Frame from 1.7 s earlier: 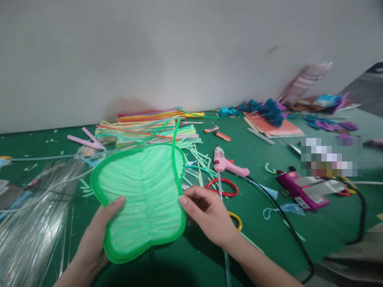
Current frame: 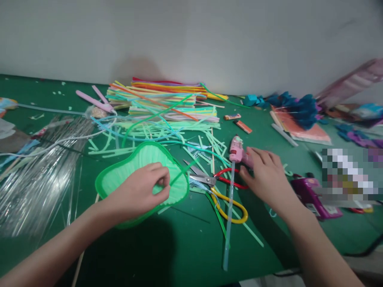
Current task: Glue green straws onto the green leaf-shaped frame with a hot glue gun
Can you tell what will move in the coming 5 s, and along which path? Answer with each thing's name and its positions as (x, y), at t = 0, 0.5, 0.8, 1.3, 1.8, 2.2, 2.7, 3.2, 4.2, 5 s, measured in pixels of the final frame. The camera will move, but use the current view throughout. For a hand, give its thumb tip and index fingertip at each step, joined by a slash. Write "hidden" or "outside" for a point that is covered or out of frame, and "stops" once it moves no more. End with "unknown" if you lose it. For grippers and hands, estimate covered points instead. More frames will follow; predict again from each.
pink hot glue gun: (239, 154) (239, 153) (266, 146) (216, 211) (197, 217) (190, 215) (191, 214) (196, 213) (203, 212) (211, 213)
green fuzzy straw: (175, 178) (173, 169) (172, 168) (167, 169) stops
left hand: (166, 186)/(164, 187) (168, 185)/(174, 173) (166, 184)/(174, 182) (159, 184)/(167, 187) (159, 183)/(166, 187) (159, 183)/(166, 187) (160, 184)/(166, 188) (163, 183)/(166, 187) (165, 183)/(162, 187) (165, 182)/(162, 186)
right hand: (242, 164)/(244, 150) (241, 161)/(241, 153) (251, 157)/(251, 151) (207, 217)/(209, 222) (195, 223)/(202, 228) (192, 220)/(198, 224) (194, 218)/(201, 223) (199, 215)/(206, 222) (207, 209)/(204, 209) (211, 208)/(211, 210)

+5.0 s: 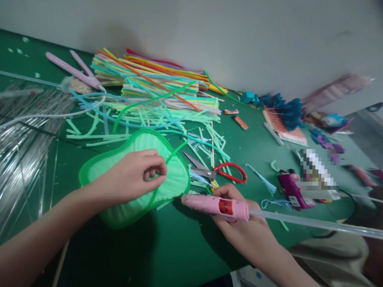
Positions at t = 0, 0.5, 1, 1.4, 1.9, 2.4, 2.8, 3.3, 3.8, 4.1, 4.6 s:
pink hot glue gun: (217, 207) (214, 206) (217, 206) (220, 204) (223, 201) (218, 204) (219, 203) (223, 202) (224, 199) (225, 198) (227, 196)
right hand: (214, 202)/(214, 204) (214, 204)/(214, 205) (215, 204)/(218, 205) (219, 202)/(220, 205) (219, 204)/(227, 214) (217, 205)/(227, 213) (220, 204)/(231, 215) (221, 201)/(232, 214) (225, 203)/(231, 211) (227, 202)/(230, 213) (225, 201)/(218, 206)

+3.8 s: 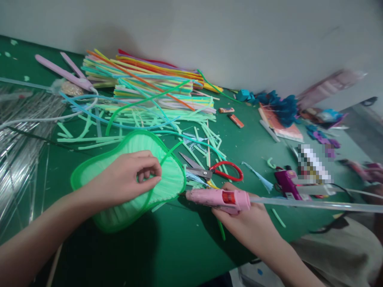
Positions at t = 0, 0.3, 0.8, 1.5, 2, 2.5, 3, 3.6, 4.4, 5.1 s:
pink hot glue gun: (220, 199) (221, 198) (223, 195) (225, 190) (229, 191) (216, 172) (205, 163) (203, 165) (204, 164) (209, 170)
right hand: (221, 202)/(226, 211) (223, 202)/(226, 212) (221, 200)/(214, 205) (224, 195)/(222, 206) (220, 191)/(228, 200) (211, 177)/(217, 181) (205, 169)/(213, 172) (203, 168)/(211, 173) (204, 167)/(214, 172) (209, 174)/(219, 178)

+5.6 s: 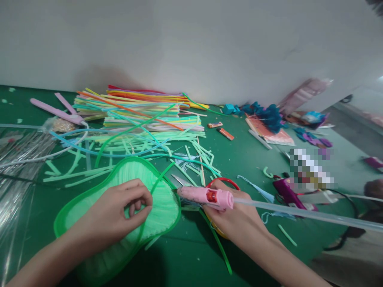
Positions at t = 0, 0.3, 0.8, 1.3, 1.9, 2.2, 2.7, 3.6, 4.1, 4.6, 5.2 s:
pink hot glue gun: (207, 197) (210, 200) (213, 205) (216, 211) (215, 210) (216, 212) (219, 220) (230, 228) (233, 163) (238, 167) (237, 171)
right hand: (206, 198)/(215, 205) (208, 199)/(219, 208) (210, 203)/(224, 213) (213, 208)/(225, 219) (213, 206)/(223, 216) (214, 210)/(226, 220) (218, 216)/(231, 229) (218, 221)/(233, 236) (240, 171)/(235, 163) (240, 163)/(244, 161) (164, 181)/(164, 185)

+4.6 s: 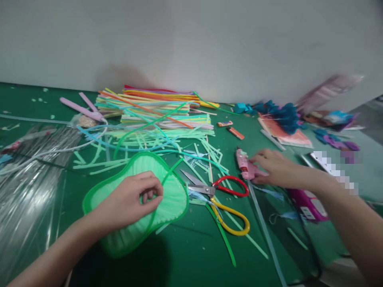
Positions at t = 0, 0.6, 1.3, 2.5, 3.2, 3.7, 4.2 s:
green leaf-shaped frame: (138, 203) (136, 202) (135, 203) (133, 197) stops
green fuzzy straw: (162, 184) (162, 186) (161, 197) (167, 215) (170, 220) (173, 223) (174, 221)
left hand: (158, 196)/(158, 202) (158, 196)/(159, 200) (158, 195)/(158, 200) (148, 226)/(151, 229) (149, 223)/(154, 225) (147, 225)/(164, 222) (151, 225)/(161, 204)
right hand: (248, 163)/(253, 161) (173, 175)/(172, 179) (176, 178)/(174, 181) (202, 209)/(190, 211) (203, 226)/(193, 228) (202, 229)/(194, 234) (201, 222)/(195, 228)

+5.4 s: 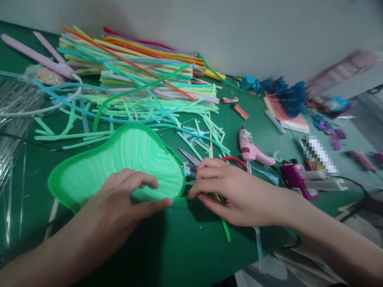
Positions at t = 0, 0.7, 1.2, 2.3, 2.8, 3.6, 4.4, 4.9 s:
green fuzzy straw: (178, 199) (181, 195) (194, 194) (189, 205) (186, 184) (184, 180) stops
left hand: (141, 201)/(173, 202) (153, 202)/(161, 196) (152, 201)/(161, 199) (153, 201)/(158, 205) stops
right hand: (199, 195)/(191, 203) (198, 187)/(188, 192) (209, 188)/(205, 189) (189, 191)/(188, 192) (179, 168)/(183, 167) (179, 165)/(177, 155) (174, 165)/(167, 154) (171, 166)/(166, 153)

